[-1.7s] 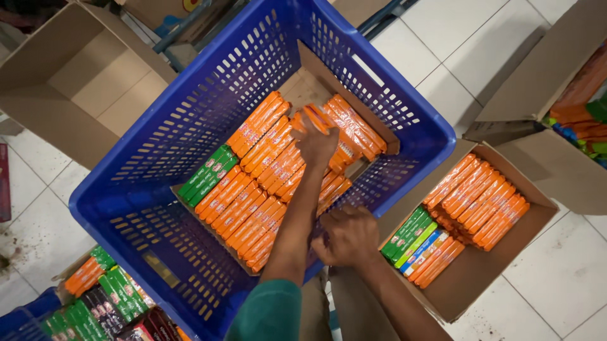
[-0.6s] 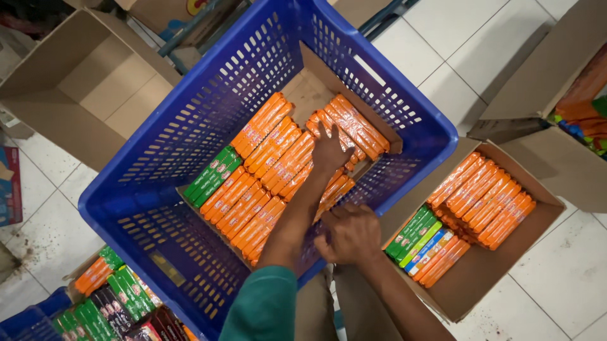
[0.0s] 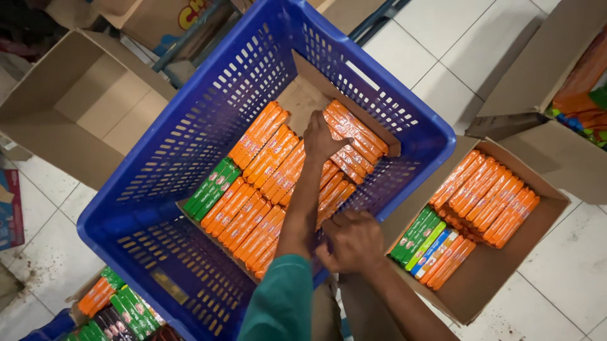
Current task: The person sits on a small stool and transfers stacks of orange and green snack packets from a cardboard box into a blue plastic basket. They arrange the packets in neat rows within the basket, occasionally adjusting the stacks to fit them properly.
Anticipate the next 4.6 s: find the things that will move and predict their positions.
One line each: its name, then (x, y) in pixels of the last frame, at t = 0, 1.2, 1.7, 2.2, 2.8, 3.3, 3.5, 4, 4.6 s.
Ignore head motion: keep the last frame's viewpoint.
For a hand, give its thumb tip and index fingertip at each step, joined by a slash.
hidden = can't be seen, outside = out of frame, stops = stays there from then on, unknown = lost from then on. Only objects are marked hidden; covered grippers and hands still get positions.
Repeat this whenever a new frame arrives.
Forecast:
stack of orange Tango packets: (456, 179) (456, 179) (456, 179) (456, 179) (456, 179) (455, 181) (459, 201) (475, 187) (494, 332)
left hand: (352, 141)/(321, 110) (315, 242)/(317, 225) (418, 322)/(402, 304) (437, 327)/(410, 306) (437, 325)/(407, 309) (437, 325)/(407, 311) (437, 325)/(407, 313) (438, 320)/(407, 302) (447, 339)/(431, 303)
right hand: (321, 244)/(330, 234) (341, 237)/(344, 214) (406, 273)/(408, 265) (421, 219)/(418, 222) (420, 203)/(422, 211) (430, 206)/(429, 208) (464, 207)/(463, 208) (453, 180)/(477, 172) (485, 311)/(518, 293)

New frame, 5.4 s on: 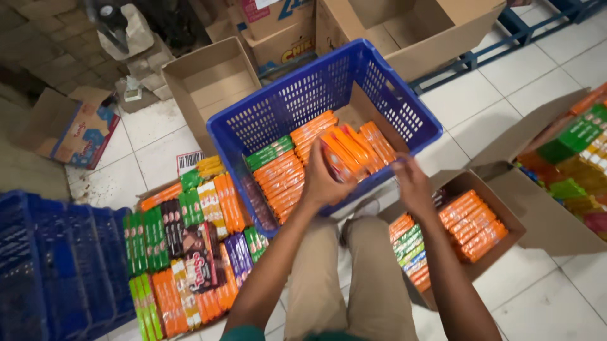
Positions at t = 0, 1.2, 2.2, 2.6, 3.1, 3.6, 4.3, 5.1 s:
stack of orange Tango packets: (345, 152) (352, 96) stops
left hand: (357, 180)/(328, 133) (360, 106)/(338, 89) (379, 198)/(380, 191) (368, 256)/(368, 247) (368, 277)/(369, 268) (382, 280)/(382, 272) (395, 227)/(401, 219) (419, 211)/(419, 208)
right hand: (395, 162)/(395, 153) (351, 168)/(357, 163) (370, 188)/(380, 168) (411, 265)/(412, 257) (574, 323)/(572, 300) (527, 338)/(532, 340) (446, 241)/(452, 242) (444, 204)/(470, 206)

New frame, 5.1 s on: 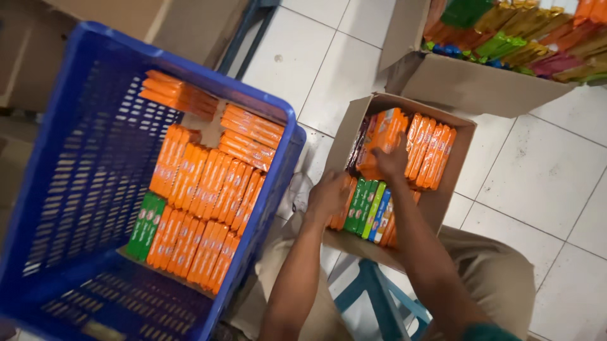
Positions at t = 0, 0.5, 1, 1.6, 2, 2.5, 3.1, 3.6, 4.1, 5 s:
stack of orange Tango packets: (383, 140) (333, 249) (121, 225) (170, 114) (173, 119) (167, 127) (195, 127) (197, 99) stops
left hand: (348, 188)/(348, 179) (310, 243)/(302, 206) (135, 235)/(84, 223) (191, 129)/(156, 117) (191, 127)/(158, 119) (188, 134)/(155, 128) (209, 139)/(182, 128) (212, 107)/(183, 99) (211, 105)/(160, 97) (307, 231)/(300, 224)
right hand: (373, 148)/(403, 129) (344, 296)/(355, 231) (232, 216)/(231, 206) (215, 227)/(227, 217) (216, 229)/(231, 220) (217, 229)/(231, 220) (213, 229)/(230, 220) (211, 228)/(228, 219) (211, 228)/(225, 219) (308, 230)/(303, 201)

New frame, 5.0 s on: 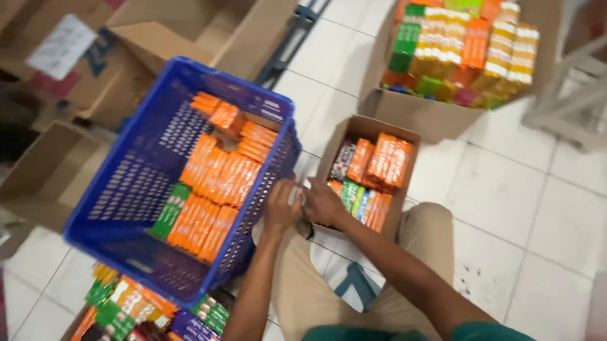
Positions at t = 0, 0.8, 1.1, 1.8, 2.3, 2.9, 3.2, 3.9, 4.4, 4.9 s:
stack of orange Tango packets: (382, 157) (382, 153) (383, 148) (368, 153) (305, 216) (186, 173) (204, 149) (224, 138) (222, 137) (214, 133)
left hand: (303, 189)/(298, 183) (366, 203)/(364, 195) (358, 206)/(362, 198) (343, 169)/(345, 173) (310, 222)/(292, 207) (198, 165)/(185, 162) (207, 138)/(201, 132) (212, 126)/(203, 131) (240, 146)/(221, 132) (218, 133)/(206, 129)
right hand: (304, 208)/(300, 186) (363, 168)/(380, 160) (368, 161)/(383, 149) (372, 161)/(380, 149) (319, 227)/(318, 194) (245, 200)/(253, 193) (241, 199)/(246, 193) (239, 201)/(242, 192) stops

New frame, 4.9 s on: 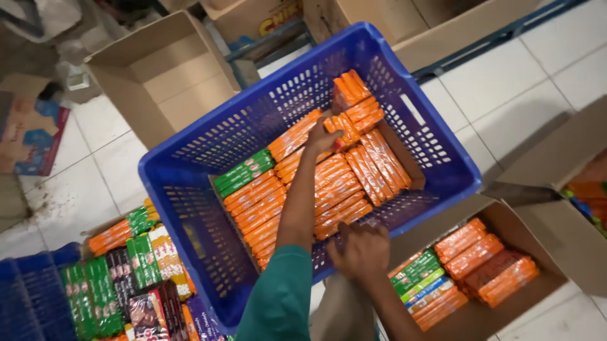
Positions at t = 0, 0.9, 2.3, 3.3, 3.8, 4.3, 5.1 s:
stack of orange Tango packets: (508, 280) (508, 280) (511, 271) (482, 296) (345, 263) (308, 100) (328, 89)
left hand: (343, 132)/(332, 115) (285, 160)/(296, 146) (439, 303)/(439, 290) (466, 264)/(460, 251) (343, 257)/(305, 213) (319, 121)/(285, 96) (346, 98)/(309, 98)
right hand: (330, 239)/(340, 229) (328, 240)/(341, 237) (477, 269)/(499, 270) (489, 316)/(516, 295) (396, 274)/(403, 246) (335, 234)/(349, 230) (335, 239)/(344, 238)

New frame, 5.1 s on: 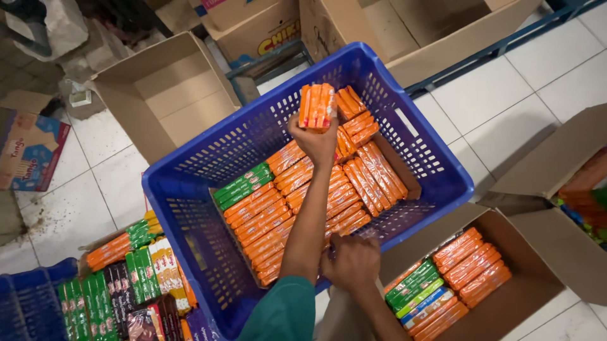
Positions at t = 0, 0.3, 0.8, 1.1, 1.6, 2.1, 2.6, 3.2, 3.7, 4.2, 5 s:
stack of orange Tango packets: (317, 107) (315, 118) (314, 114) (328, 102) stops
left hand: (334, 115)/(300, 116) (331, 121)/(299, 131) (334, 120)/(302, 123) (344, 115)/(322, 93) (341, 121)/(314, 104) (330, 130)/(318, 120) (312, 145)/(315, 123) (309, 141)/(311, 128) (334, 97)/(316, 105) (333, 101)/(314, 101) (315, 108)/(315, 102)
right hand: (327, 250)/(335, 248) (321, 247)/(334, 247) (322, 246)/(332, 246) (320, 246)/(332, 245) (322, 244)/(333, 244) (320, 246)/(330, 240) (320, 241)/(330, 237) (319, 241)/(331, 243) stops

